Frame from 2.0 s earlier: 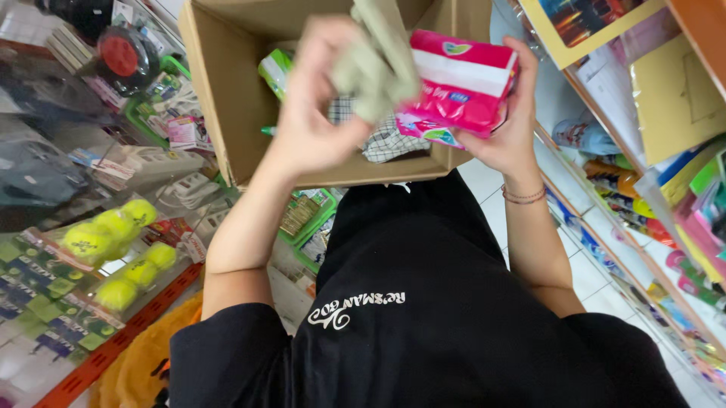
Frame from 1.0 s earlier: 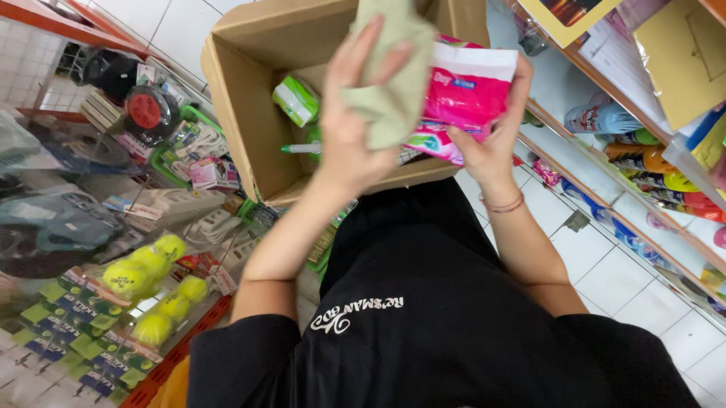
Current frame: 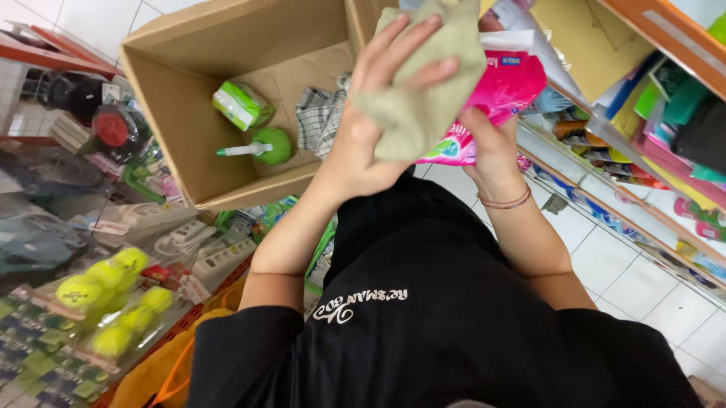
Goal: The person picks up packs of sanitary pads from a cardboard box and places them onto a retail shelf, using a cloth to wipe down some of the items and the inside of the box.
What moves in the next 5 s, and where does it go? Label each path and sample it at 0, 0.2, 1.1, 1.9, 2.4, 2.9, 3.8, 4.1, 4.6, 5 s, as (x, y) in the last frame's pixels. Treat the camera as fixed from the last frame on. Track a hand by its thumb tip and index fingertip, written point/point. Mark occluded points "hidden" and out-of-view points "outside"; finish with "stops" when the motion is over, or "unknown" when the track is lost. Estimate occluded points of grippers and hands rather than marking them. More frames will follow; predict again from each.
large pink sanitary pad pack: (488, 100) (535, 75) (473, 72) (456, 125) (477, 114) (452, 129) (445, 138) (441, 126) (454, 143) (406, 142)
pale green cloth: (425, 79) (463, 120) (491, 159) (335, 90) (381, 115) (203, 34) (200, 78) stops
black and white checkered cloth: (321, 117) (321, 117) (321, 117) (321, 117) (321, 117) (321, 117) (310, 95) (316, 104) (311, 122) (288, 121)
left hand: (428, 141)/(444, 77) (442, 208)/(465, 140) (506, 205)/(535, 185) (394, 139)/(389, 85) (381, 172)/(397, 136) (341, 83)/(319, 74) (331, 98)/(325, 78) (348, 116)/(340, 68) (340, 175)/(365, 129) (337, 158)/(364, 128)
right hand: (468, 108)/(469, 67) (539, 93)/(509, 64) (529, 134)/(489, 98) (493, 116)/(464, 85) (462, 110)/(443, 75) (488, 139)/(476, 105) (465, 150)/(462, 134) (423, 140)/(423, 111) (444, 151)/(432, 128) (406, 146)/(389, 115)

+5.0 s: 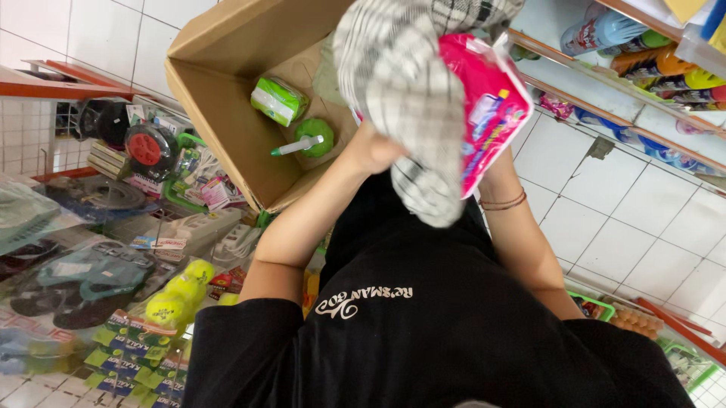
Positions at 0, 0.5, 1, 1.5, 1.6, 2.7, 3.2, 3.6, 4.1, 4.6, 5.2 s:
large pink sanitary pad pack: (485, 104) (503, 158) (472, 125) (513, 132) (514, 127) (520, 101) (525, 88) (512, 81) (582, 90) outside outside
black and white checkered cloth: (406, 102) (459, 124) (379, 108) (428, 151) (429, 146) (428, 129) (421, 139) (378, 68) (368, 96) (368, 96) hidden
left hand: (418, 135)/(441, 97) (427, 118)/(449, 60) (405, 121)/(413, 83) (411, 158)/(425, 129) (414, 162)/(429, 133) (448, 141)/(456, 88) (414, 136)/(420, 116) (386, 100)/(371, 53) (522, 131)/(497, 27) outside outside
right hand: (491, 109)/(459, 78) (531, 119)/(494, 96) (490, 99)/(480, 76) (499, 163)/(520, 77) (520, 155)/(503, 84) (513, 109)/(499, 81) (550, 75)/(512, 42) (583, 94)/(543, 46) (607, 164)/(588, 86) (720, 239)/outside outside

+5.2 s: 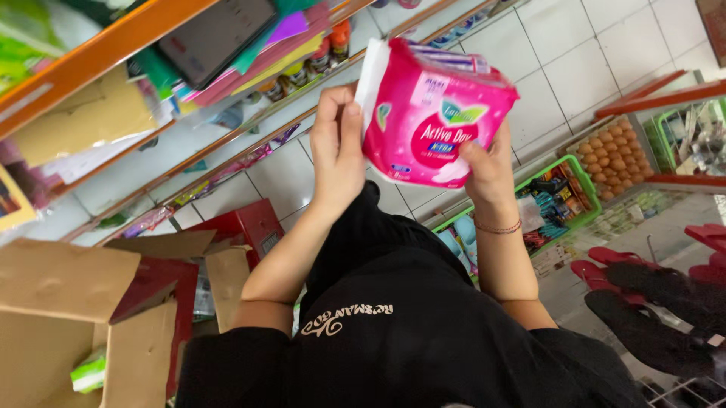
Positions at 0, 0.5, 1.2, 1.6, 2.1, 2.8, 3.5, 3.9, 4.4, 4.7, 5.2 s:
large pink sanitary pad pack: (433, 116) outside outside outside outside outside outside outside outside outside outside
left hand: (353, 105)/(358, 103) (519, 12)/outside outside outside outside outside outside outside outside outside outside
right hand: (463, 144)/(479, 82) outside outside outside outside outside outside outside outside outside outside

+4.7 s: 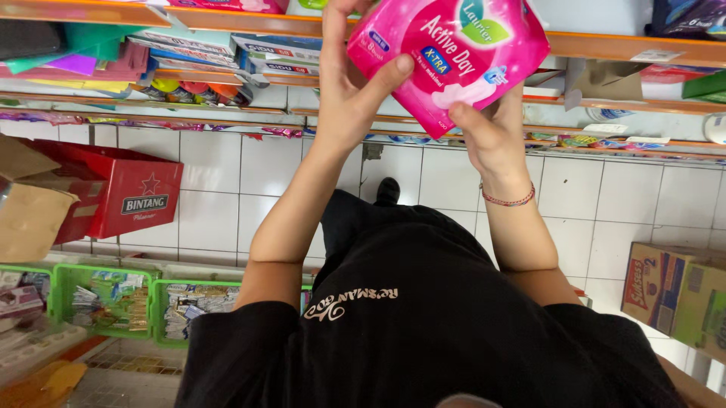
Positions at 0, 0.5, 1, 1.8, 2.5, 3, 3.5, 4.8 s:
large pink sanitary pad pack: (450, 57) (467, 58) (489, 9) outside outside outside hidden hidden
left hand: (413, 63)/(378, 11) (419, 116)/(394, 66) (435, 34)/outside (399, 8)/outside (397, 22)/outside (235, 123)/(216, 109) outside outside
right hand: (453, 106)/(488, 41) (465, 120)/(512, 73) (501, 32)/outside (484, 8)/outside (496, 31)/outside (278, 135)/(270, 112) (63, 178)/(42, 169) outside

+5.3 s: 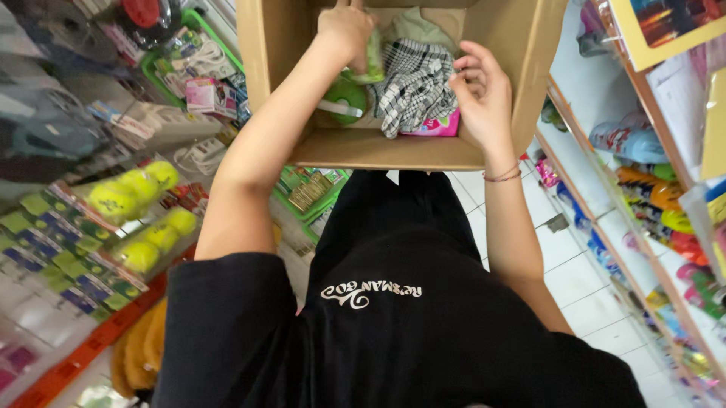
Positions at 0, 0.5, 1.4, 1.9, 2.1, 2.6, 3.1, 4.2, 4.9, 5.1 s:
black and white checkered cloth: (416, 84) (416, 84) (416, 84) (416, 84) (416, 84) (416, 84) (416, 84) (416, 84) (402, 76) (352, 45)
green Laurier pad pack: (368, 57) (474, 95) outside outside outside outside outside outside hidden hidden
left hand: (353, 57)/(364, 16) (451, 131)/(495, 21) outside outside outside outside outside outside (415, 104)/(438, 77) (401, 73)/(410, 54)
right hand: (453, 76)/(465, 45) (471, 103)/(504, 45) outside outside outside outside outside outside (495, 87)/(507, 66) (489, 76)/(497, 55)

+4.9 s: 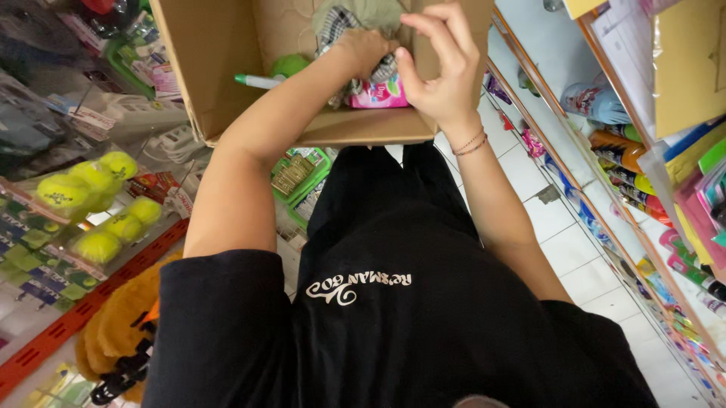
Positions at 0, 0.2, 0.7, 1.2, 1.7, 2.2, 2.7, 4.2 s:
pale green cloth: (374, 14) (374, 14) (374, 14) (374, 14) (379, 13) (380, 1) outside (457, 90)
black and white checkered cloth: (344, 45) (287, 15) (285, 3) stops
small pink sanitary pad pack: (381, 93) (381, 93) (377, 82) (349, 14) (493, 37) (515, 77) (486, 60) (490, 135)
left hand: (369, 76)/(392, 44) (353, 43)/(362, 21) (388, 96)/(389, 67) (368, 49)/outside (385, 18)/outside (388, 31)/outside (399, 25)/outside (418, 122)/(453, 88)
right hand: (408, 48)/(413, 23) (407, 37)/(409, 12) (410, 38)/(412, 13) (402, 33)/outside (495, 75)/(522, 40) (519, 113)/(537, 84) (508, 93)/(507, 50) (436, 103)/(523, 47)

